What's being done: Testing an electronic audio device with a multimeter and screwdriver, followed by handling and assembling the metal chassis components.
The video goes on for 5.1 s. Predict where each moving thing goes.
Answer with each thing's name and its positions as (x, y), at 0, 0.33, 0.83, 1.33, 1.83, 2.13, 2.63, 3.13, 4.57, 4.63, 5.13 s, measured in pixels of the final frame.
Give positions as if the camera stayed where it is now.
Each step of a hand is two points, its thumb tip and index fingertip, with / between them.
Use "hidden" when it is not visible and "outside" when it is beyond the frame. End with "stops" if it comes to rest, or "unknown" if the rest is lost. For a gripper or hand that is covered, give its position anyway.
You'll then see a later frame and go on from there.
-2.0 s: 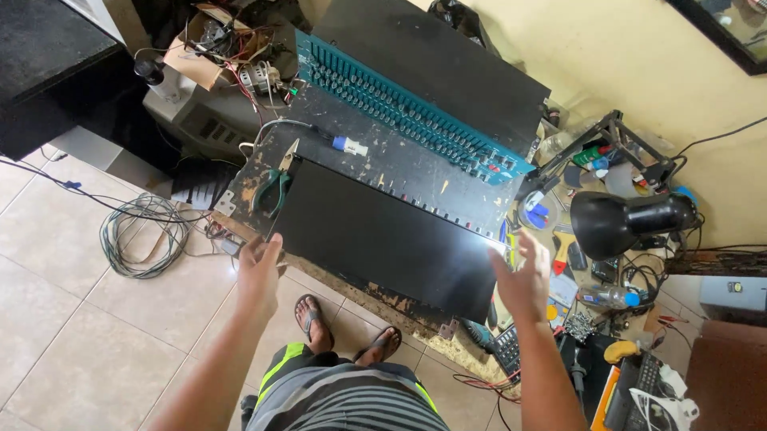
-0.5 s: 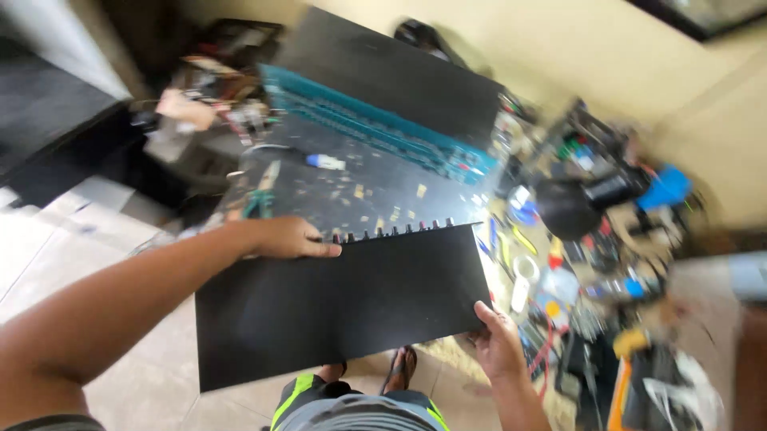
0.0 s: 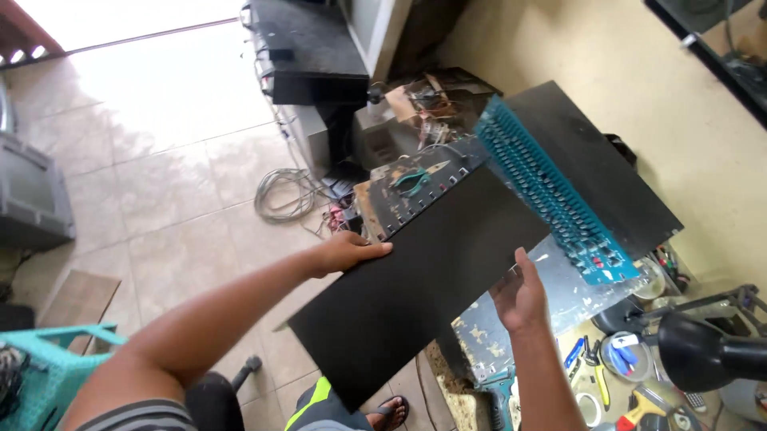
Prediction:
black metal audio unit with knobs: (417, 281) (447, 310) (489, 318) (492, 315) (482, 300) (487, 279) (488, 274) (493, 275) (483, 268) stops
long screwdriver with red and black handle: hidden hidden hidden hidden (533, 409) (533, 409) (533, 409) outside outside stops
left hand: (391, 247)/(375, 268) (415, 278)/(387, 306) (456, 323)/(436, 333) (467, 336)/(456, 345) (490, 415)/(474, 407) (501, 415)/(488, 414) (513, 403)/(498, 406) (517, 399)/(501, 402) outside outside outside
right hand: (519, 254)/(505, 246) (494, 305)/(499, 284) (518, 271)/(514, 274) (519, 267)/(505, 272) (511, 257)/(505, 266) (547, 306)/(549, 292) (535, 425)/(538, 427) outside outside outside outside

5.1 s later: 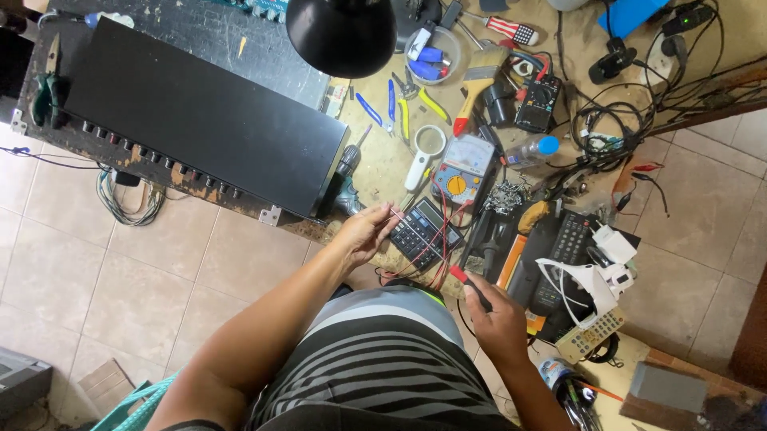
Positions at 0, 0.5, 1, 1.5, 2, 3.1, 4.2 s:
long screwdriver with red and black handle: (455, 272) (453, 264) (419, 246) (414, 243) (414, 241) (411, 240) (398, 241)
left hand: (388, 208)/(393, 203) (340, 194)/(348, 188) (336, 169)/(346, 139) (331, 216)/(319, 181) (329, 214)/(319, 183) (327, 211)/(321, 184) (324, 209)/(323, 183)
right hand: (469, 292)/(467, 273) (455, 275)/(451, 256) (421, 255)/(419, 243) (416, 253)/(414, 243) (414, 250)/(412, 241) (412, 250)/(410, 239) (405, 244)/(399, 254)

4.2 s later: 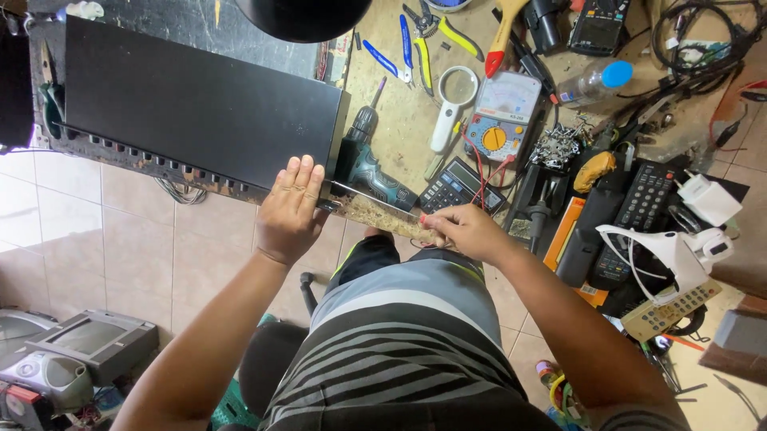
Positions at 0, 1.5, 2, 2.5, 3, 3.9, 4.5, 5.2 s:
long screwdriver with red and black handle: (419, 219) (418, 210) (421, 213) (421, 206) (459, 193) (482, 220) (470, 199) (463, 155)
left hand: (332, 195)/(324, 168) (321, 197)/(324, 170) (322, 197)/(324, 169) (326, 197)/(325, 168) (342, 209)/(327, 171) (408, 151)/(425, 162) (388, 134)/(401, 130) (358, 128)/(349, 74)
right hand: (428, 220)/(423, 231) (426, 211)/(427, 220) (425, 232)/(429, 206) (425, 216)/(421, 204) (461, 209)/(458, 194) (483, 235)/(486, 218) (471, 209)/(472, 195) (469, 163)/(465, 148)

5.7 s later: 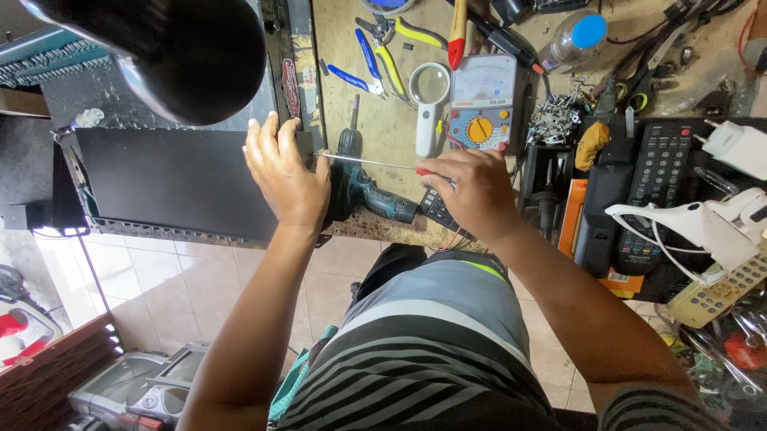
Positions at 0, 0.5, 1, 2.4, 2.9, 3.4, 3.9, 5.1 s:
long screwdriver with red and black handle: (417, 170) (416, 164) (416, 168) (459, 123) (452, 132) (432, 141) (430, 146) (396, 142)
left hand: (324, 160)/(296, 125) (321, 161)/(296, 125) (316, 165)/(299, 132) (312, 152)/(311, 118) (320, 157)/(309, 112) (319, 147)/(316, 111) (318, 145)/(319, 118) (312, 132)/(310, 124)
right hand: (423, 178)/(418, 162) (425, 175)/(426, 162) (413, 193)/(419, 163) (460, 134)/(462, 118) (456, 129)/(456, 136) (438, 147)/(440, 137) (436, 149)/(436, 151) (405, 153)/(390, 145)

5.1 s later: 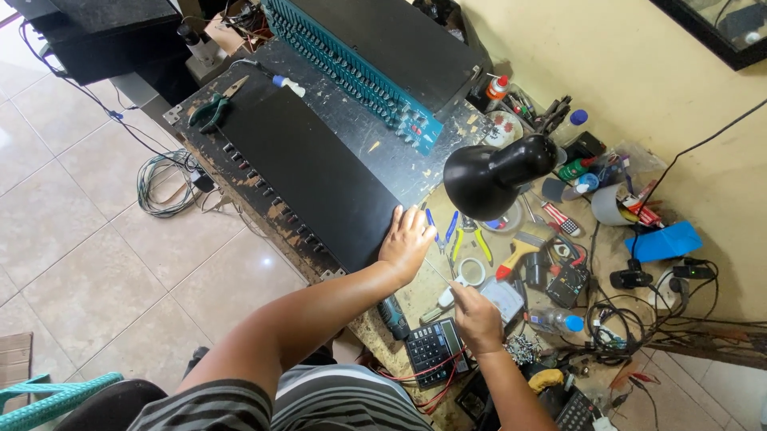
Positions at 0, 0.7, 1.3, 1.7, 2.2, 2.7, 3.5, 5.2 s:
long screwdriver with red and black handle: (455, 287) (526, 254) hidden hidden hidden hidden hidden hidden
paintbrush with red-tipped wooden handle: (521, 250) (521, 250) (521, 250) (521, 250) (521, 250) (521, 250) (546, 271) outside
left hand: (423, 238)/(427, 234) (378, 244)/(372, 225) (247, 119)/(231, 99) (268, 108)/(256, 108) (254, 110)/(233, 114) (254, 121)/(235, 121) (255, 108)/(244, 87) (95, 59)/(95, 57)
right hand: (456, 297)/(448, 285) (527, 270)/(524, 256) (402, 262)/(407, 265) (395, 243)/(410, 251) (397, 241)/(407, 244) (421, 251)/(410, 255) (568, 286)/(576, 290) outside

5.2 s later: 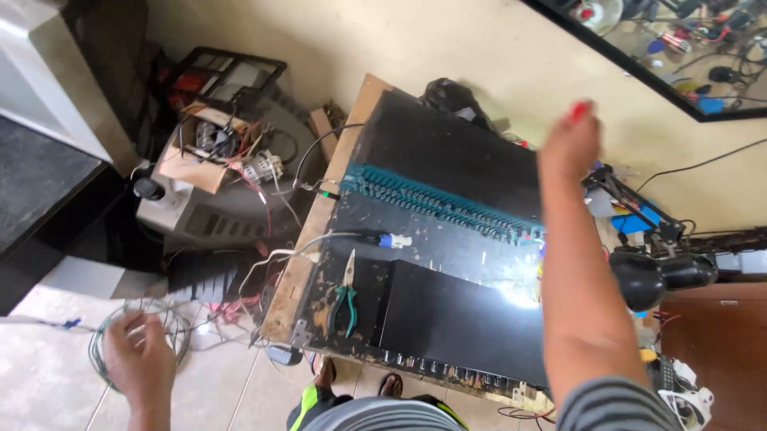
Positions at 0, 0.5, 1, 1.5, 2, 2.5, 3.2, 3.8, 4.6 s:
paintbrush with red-tipped wooden handle: (575, 123) (579, 201) (602, 259) (635, 341) (622, 267) (623, 278) (623, 278) (623, 278) hidden
teal cordless drill: (548, 370) (548, 370) (548, 370) (548, 370) (548, 370) (548, 370) (536, 317) (554, 291) (554, 291)
left hand: (160, 312)/(153, 307) (358, 282)/(340, 265) (340, 286)/(325, 270) (396, 313)/(382, 299) (391, 344)/(372, 333) (418, 352)/(398, 340) (425, 358)/(405, 348) (388, 324)/(378, 306) (327, 355)/(350, 345)
right hand: (564, 110)/(559, 113) (571, 192)/(581, 195) (580, 245)/(586, 245) (613, 346)/(615, 335) (584, 289)/(587, 262) (561, 302)/(562, 283) (547, 330)/(534, 304) (569, 336)/(561, 320) (567, 393)/(571, 396)

